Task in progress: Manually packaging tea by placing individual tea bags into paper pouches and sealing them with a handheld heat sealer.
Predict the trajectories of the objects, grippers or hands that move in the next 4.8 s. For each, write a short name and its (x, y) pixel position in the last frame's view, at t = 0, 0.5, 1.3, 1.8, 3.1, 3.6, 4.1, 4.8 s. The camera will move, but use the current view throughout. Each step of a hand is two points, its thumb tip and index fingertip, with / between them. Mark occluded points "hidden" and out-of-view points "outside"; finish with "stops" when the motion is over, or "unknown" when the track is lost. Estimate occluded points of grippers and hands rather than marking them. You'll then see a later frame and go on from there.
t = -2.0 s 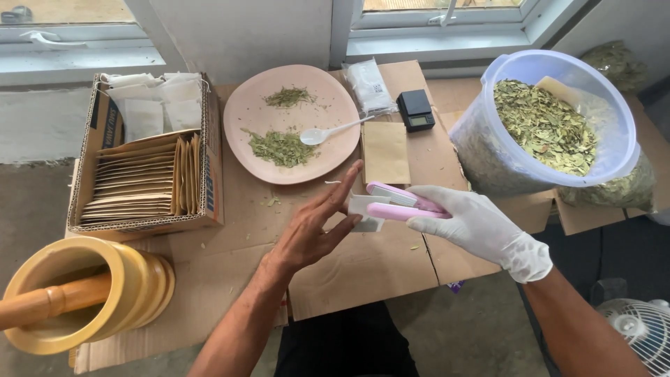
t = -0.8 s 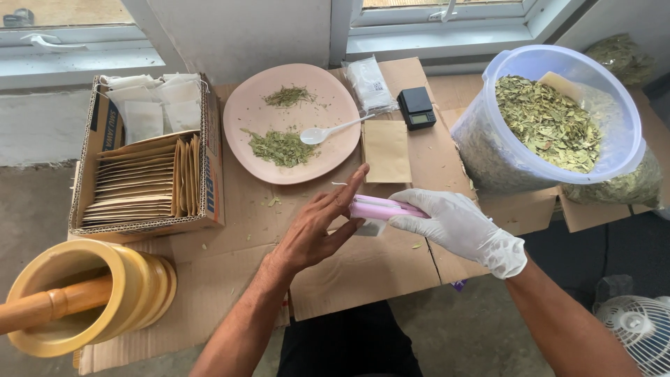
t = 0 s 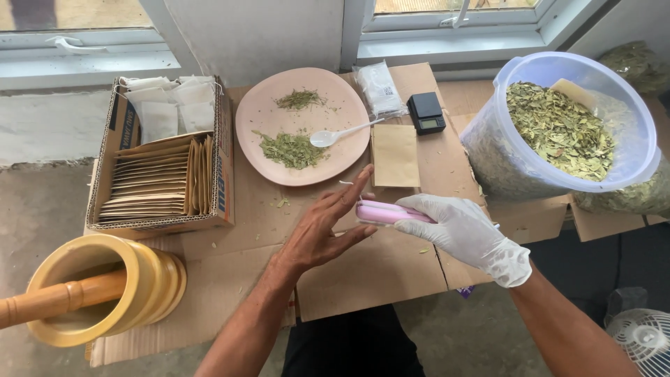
pink handheld heat sealer: (408, 216) (406, 216) (403, 217) (402, 217) (400, 220) (400, 221) (398, 222) (398, 227)
left hand: (378, 232)/(372, 171) (375, 226)/(370, 171) (369, 228)/(367, 179) (365, 230)/(371, 169) (376, 233)/(373, 170) (375, 232)/(372, 171) (373, 234)/(371, 175) (373, 238)/(377, 201)
right hand: (396, 227)/(397, 206) (395, 228)/(393, 204) (394, 226)/(392, 205) (394, 228)/(392, 206) (391, 230)/(390, 208) (391, 230)/(387, 208) (390, 231)/(389, 211) (391, 236)/(385, 214)

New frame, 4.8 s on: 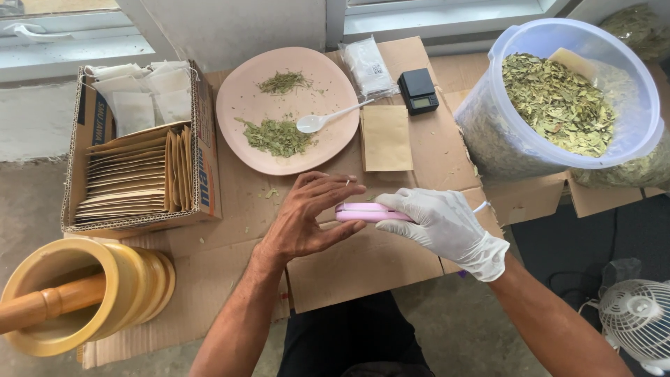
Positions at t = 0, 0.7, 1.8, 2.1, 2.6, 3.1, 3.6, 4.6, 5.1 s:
left hand: (364, 228)/(366, 189) (362, 229)/(363, 210) (363, 227)/(362, 207) (362, 228)/(364, 205) (362, 227)/(362, 204) (361, 228)/(360, 210) (359, 229)/(356, 210) (359, 227)/(358, 208) (360, 227)/(360, 201)

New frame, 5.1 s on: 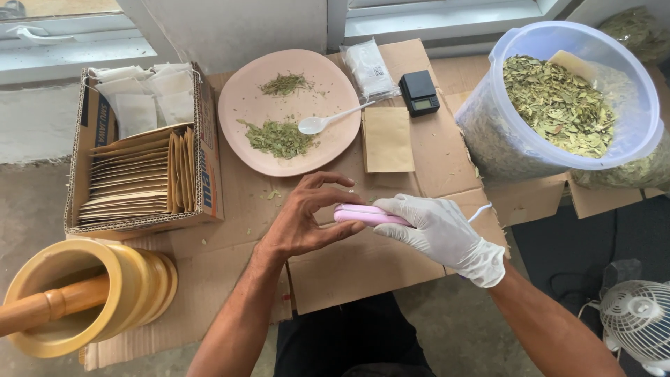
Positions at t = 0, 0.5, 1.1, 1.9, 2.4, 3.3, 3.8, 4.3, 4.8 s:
pink handheld heat sealer: (387, 218) (401, 220) (403, 222) (459, 190) (462, 174) (444, 177) (450, 191) stops
white filled tea bag: hidden hidden hidden (358, 195) (350, 191) (341, 181) (337, 177) stops
left hand: (363, 228)/(363, 203) (353, 217)/(344, 147) (353, 212)/(328, 136) (342, 199)/(314, 133) (333, 192)/(302, 131) (325, 186)/(293, 128) (320, 180)/(289, 125) stops
right hand: (377, 228)/(372, 206) (387, 226)/(382, 200) (388, 222)/(386, 192) (420, 181)/(439, 138) (432, 177)/(460, 152) (421, 178)/(437, 137) (394, 177)/(393, 159) (394, 170)/(394, 167) (400, 167)/(400, 161)

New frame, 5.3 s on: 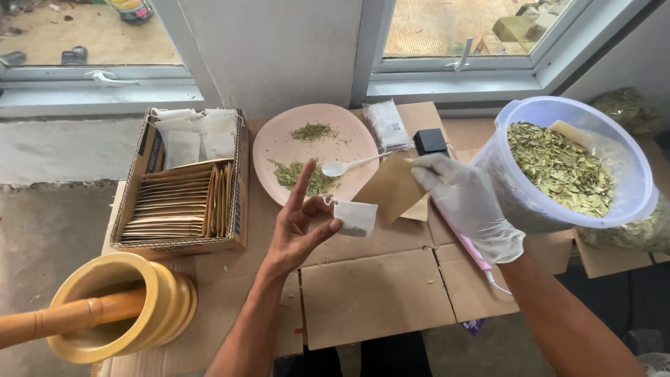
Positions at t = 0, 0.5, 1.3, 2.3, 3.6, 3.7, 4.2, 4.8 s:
white filled tea bag: (355, 219) (360, 225) (367, 210) hidden (364, 244) (368, 245) (365, 245) (383, 245)
brown paper pouch: (390, 188) (339, 239) (341, 231) (355, 234) (334, 234) (334, 238) (334, 237) (351, 238)
left hand: (340, 226)/(310, 164) (340, 227)/(316, 164) (341, 228)/(317, 162) (332, 230)/(334, 176) (351, 241)/(350, 215) (350, 244)/(349, 214) (349, 257)/(349, 209) (363, 263)/(368, 201)
right hand: (408, 173)/(403, 163) (361, 213)/(354, 206) (374, 205)/(375, 189) (363, 228)/(360, 221) (336, 238)/(352, 238) (340, 236)/(359, 240) (333, 212)/(340, 226) (357, 239)/(367, 235)

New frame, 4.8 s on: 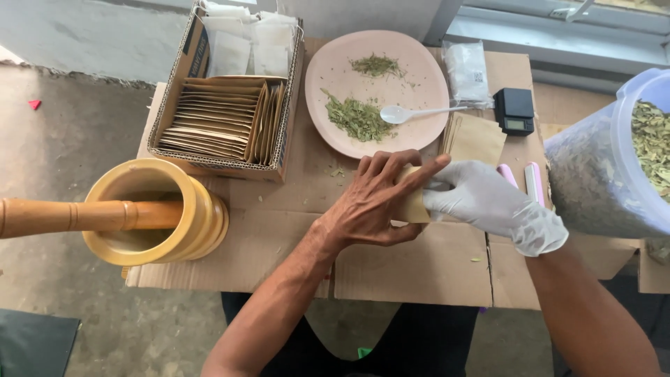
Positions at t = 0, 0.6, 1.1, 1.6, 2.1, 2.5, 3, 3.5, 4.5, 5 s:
white filled tea bag: (437, 214) hidden hidden (460, 160) (438, 155) (433, 148) (427, 161) (413, 165) hidden hidden
brown paper pouch: (414, 199) (410, 192) (409, 194) (402, 181) (405, 183) (402, 178) (400, 177) (397, 175) (404, 177) (409, 187)
left hand: (412, 228)/(441, 161) (414, 214)/(431, 151) (414, 212)/(428, 163) (421, 201)/(402, 151) (429, 207)/(406, 148) (426, 201)/(401, 143) (425, 198)/(398, 141) (421, 191)/(399, 141) (426, 196)/(407, 146) (429, 209)/(389, 120)
right hand: (410, 201)/(419, 198) (422, 196)/(419, 181) (423, 191)/(408, 170) (465, 159)/(461, 144) (430, 153)/(429, 140) (434, 159)/(463, 84) (421, 172)/(425, 144) (420, 182)/(415, 171) (401, 207)/(405, 189) (434, 146)/(413, 124)

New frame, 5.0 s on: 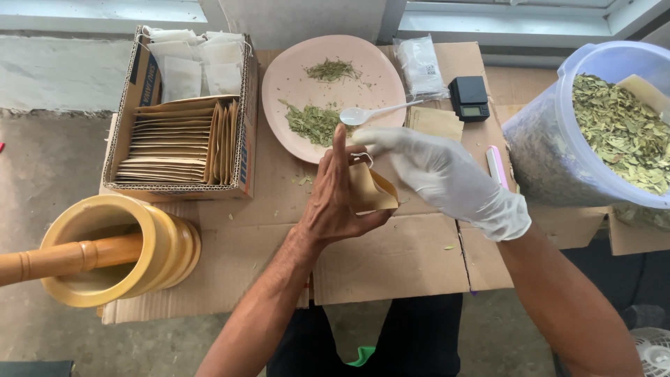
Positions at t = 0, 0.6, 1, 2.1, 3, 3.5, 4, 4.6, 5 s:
brown paper pouch: (368, 188) (363, 186) (360, 183) (354, 191) (367, 191) (370, 188) (370, 176) (367, 188) (358, 188)
left hand: (394, 206)/(337, 126) (390, 201)/(332, 126) (388, 195)/(360, 144) (363, 177)/(346, 182) (346, 203)/(365, 176) (372, 206)/(381, 186) (370, 201)/(366, 203) (370, 206)/(365, 210) (358, 205)/(353, 214)
right hand: (381, 148)/(356, 129) (379, 179)/(378, 175) (378, 166)/(374, 165) (350, 204)/(361, 194) (388, 198)/(385, 167) (373, 206)/(379, 189) (387, 182)/(393, 143) (379, 184)/(382, 172) (379, 188)/(383, 179)

